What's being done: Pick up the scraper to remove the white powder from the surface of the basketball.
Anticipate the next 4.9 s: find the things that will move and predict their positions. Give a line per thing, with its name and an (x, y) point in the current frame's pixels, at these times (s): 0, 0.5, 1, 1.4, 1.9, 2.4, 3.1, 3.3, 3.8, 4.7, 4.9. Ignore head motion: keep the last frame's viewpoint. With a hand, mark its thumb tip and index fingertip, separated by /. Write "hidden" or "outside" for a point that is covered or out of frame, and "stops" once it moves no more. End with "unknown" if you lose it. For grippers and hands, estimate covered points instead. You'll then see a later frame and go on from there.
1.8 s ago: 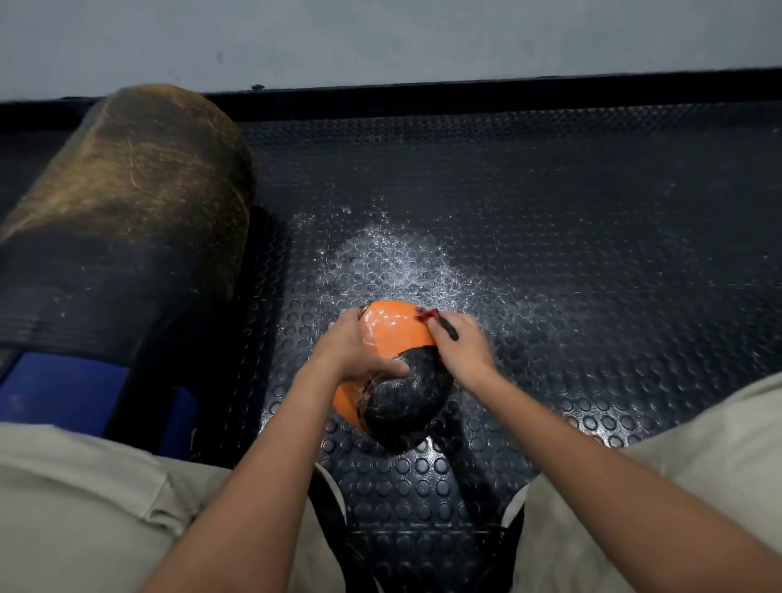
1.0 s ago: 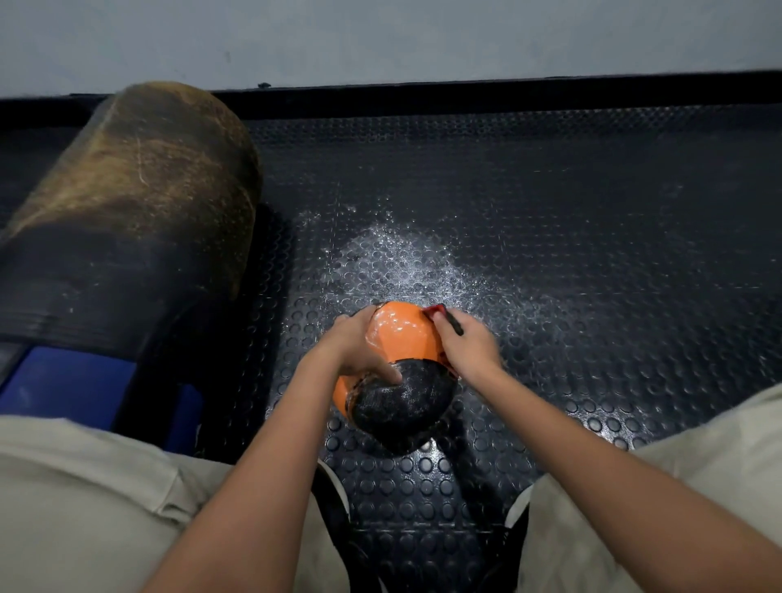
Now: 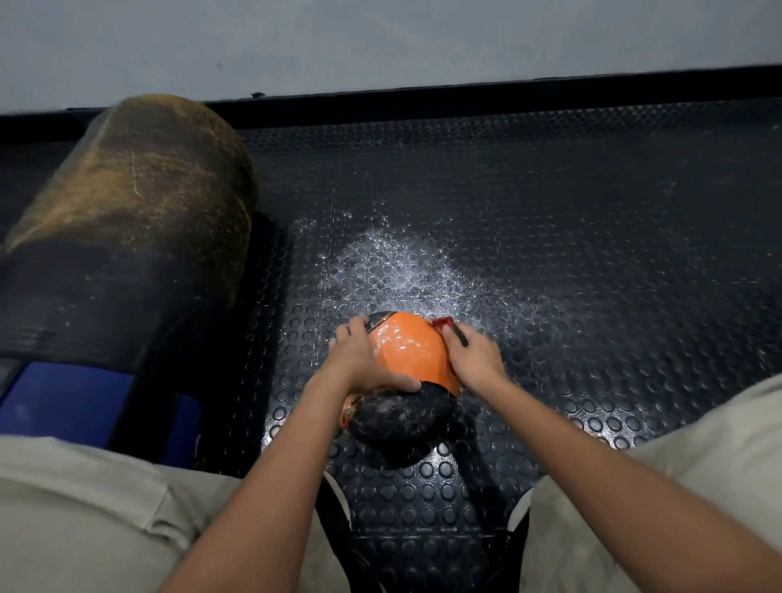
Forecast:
small red and black scraper: (451, 328) (451, 332) (440, 334) (446, 336) (440, 326) (428, 326) (438, 330) (430, 331) (444, 337) (449, 336) (431, 326)
left hand: (420, 387)/(365, 316) (417, 390)/(367, 316) (409, 388)/(374, 309) (402, 388)/(366, 311) (422, 374)/(371, 308) (400, 383)/(364, 309) (419, 381)/(368, 308) (413, 384)/(364, 310) (399, 386)/(362, 311) (392, 394)/(372, 315) (405, 393)/(370, 314)
right hand: (444, 323)/(443, 327) (449, 322)/(441, 340) (446, 326)/(435, 326) (450, 329)/(439, 346) (431, 318)/(428, 313) (421, 319)/(418, 312) (442, 320)/(436, 317) (431, 321)/(425, 316) (442, 333)/(435, 330) (447, 331)/(441, 328) (427, 317)/(419, 314)

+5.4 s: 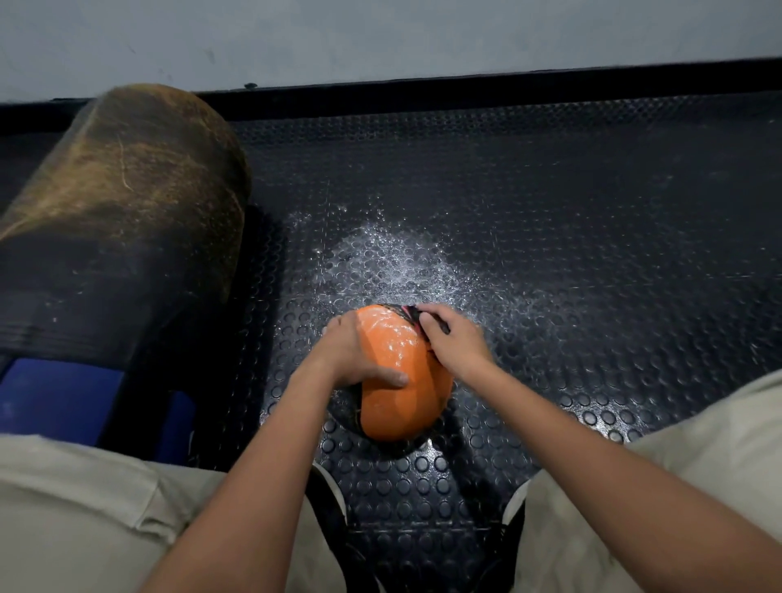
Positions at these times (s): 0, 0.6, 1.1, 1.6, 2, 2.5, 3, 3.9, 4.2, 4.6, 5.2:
small red and black scraper: (426, 318) (444, 335) (441, 330) (420, 323) (432, 326) (414, 325) (418, 323) (427, 318) stops
left hand: (412, 386)/(356, 314) (394, 398)/(347, 322) (386, 399)/(363, 314) (399, 386)/(364, 307) (407, 380)/(351, 313) (392, 392)/(339, 325) (391, 385)/(365, 307) (409, 363)/(351, 311) (413, 361)/(357, 305) (398, 379)/(351, 321) (384, 395)/(359, 315)
right hand: (424, 313)/(417, 305) (443, 330)/(435, 326) (440, 326)/(431, 321) (418, 317)/(407, 312) (430, 319)/(421, 314) (412, 320)/(403, 312) (415, 321)/(407, 311) (427, 315)/(420, 306) stops

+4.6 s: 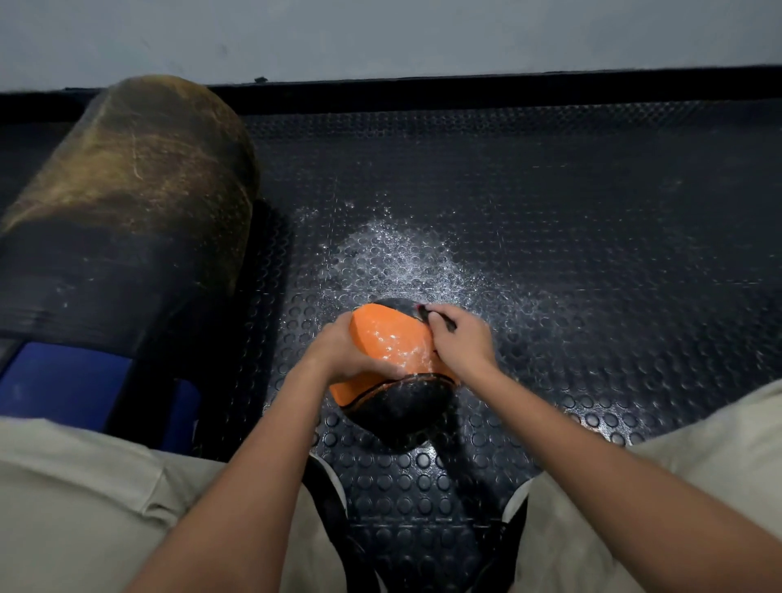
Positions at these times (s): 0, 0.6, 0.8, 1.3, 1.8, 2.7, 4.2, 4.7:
left hand: (404, 375)/(358, 316) (390, 390)/(366, 310) (386, 393)/(375, 308) (417, 385)/(369, 305) (414, 388)/(381, 303) (411, 379)/(368, 312) (396, 350)/(364, 300) (384, 350)/(356, 301)

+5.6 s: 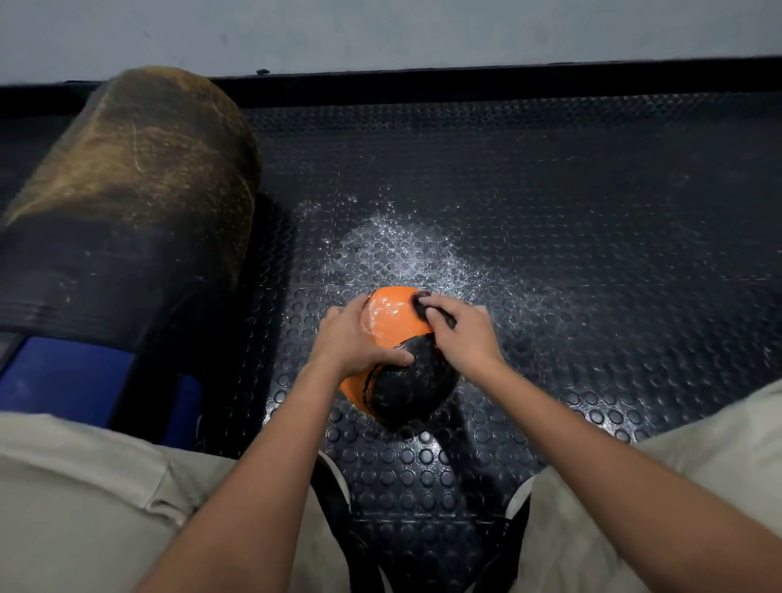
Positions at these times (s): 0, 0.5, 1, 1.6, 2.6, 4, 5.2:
small red and black scraper: (430, 308) (445, 309) (460, 310) (460, 307) (425, 308) (427, 306) (442, 316)
left hand: (416, 360)/(364, 296) (409, 364)/(370, 297) (413, 366)/(366, 303) (418, 366)/(376, 308) (414, 363)/(358, 298) (416, 381)/(364, 305) (389, 389)/(386, 301)
right hand: (431, 307)/(421, 297) (447, 305)/(438, 293) (459, 306)/(452, 299) (459, 302)/(451, 295) (426, 306)/(419, 296) (430, 301)/(417, 297) (442, 312)/(434, 306)

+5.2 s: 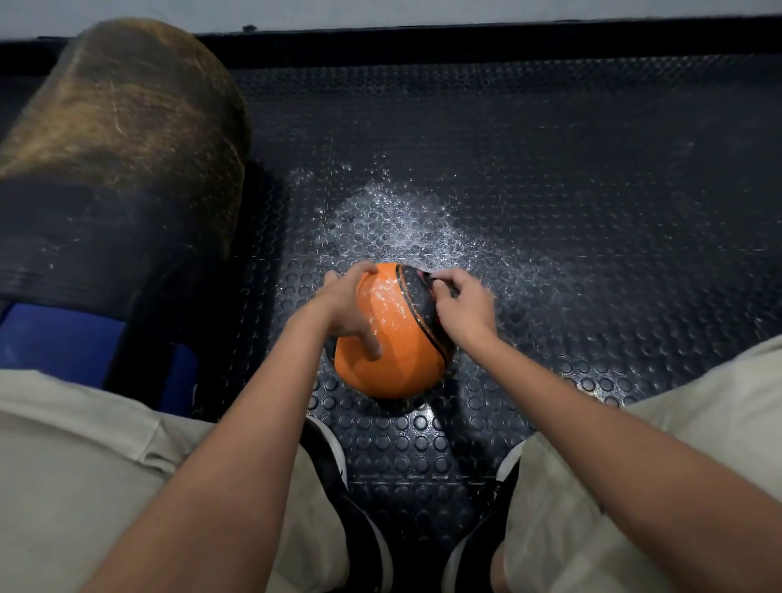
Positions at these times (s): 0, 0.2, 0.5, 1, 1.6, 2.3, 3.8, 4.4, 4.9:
small red and black scraper: (437, 284) (433, 283) (424, 285) (422, 284) (452, 289) (429, 278) (433, 274) (410, 276) (437, 275)
left hand: (383, 355)/(380, 268) (380, 355)/(381, 269) (380, 359)/(385, 273) (412, 332)/(368, 264) (414, 336)/(363, 264) (405, 334)/(354, 267) (400, 330)/(363, 265) (413, 325)/(355, 267) (404, 344)/(365, 264)
right hand: (437, 280)/(429, 274) (436, 278)/(427, 273) (421, 282)/(413, 276) (422, 281)/(410, 275) (453, 283)/(444, 282) (430, 274)/(420, 271) (435, 270)/(428, 266) (412, 273)/(402, 268) (442, 272)/(432, 268)

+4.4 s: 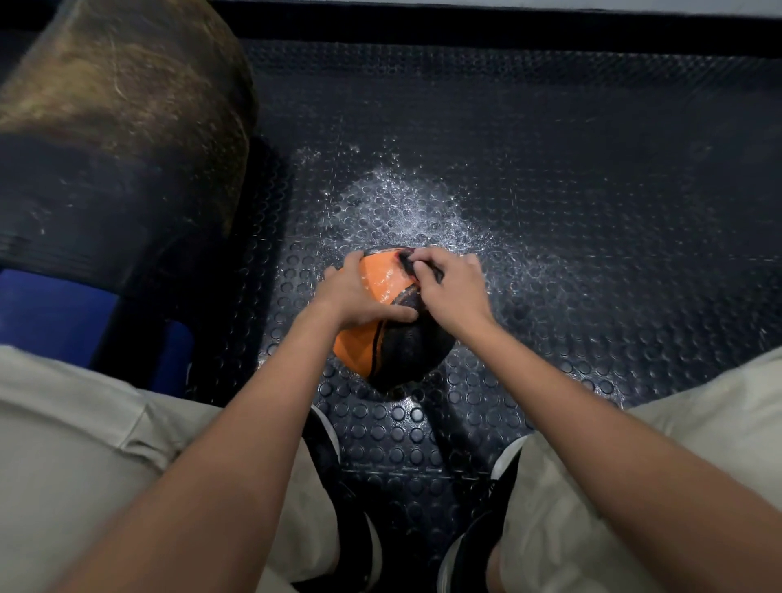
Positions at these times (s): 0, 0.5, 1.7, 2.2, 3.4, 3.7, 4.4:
small red and black scraper: (418, 265) (446, 266) (421, 271) (433, 267) (421, 270) (453, 276) (426, 267)
left hand: (419, 316)/(361, 253) (408, 335)/(371, 250) (409, 348)/(368, 254) (409, 346)/(374, 251) (398, 361)/(376, 253) (405, 355)/(364, 259) (397, 347)/(367, 255)
right hand: (420, 262)/(410, 256) (452, 263)/(441, 258) (424, 266)/(413, 260) (437, 263)/(427, 258) (424, 265)/(414, 260) (456, 270)/(446, 268) (429, 262)/(417, 256)

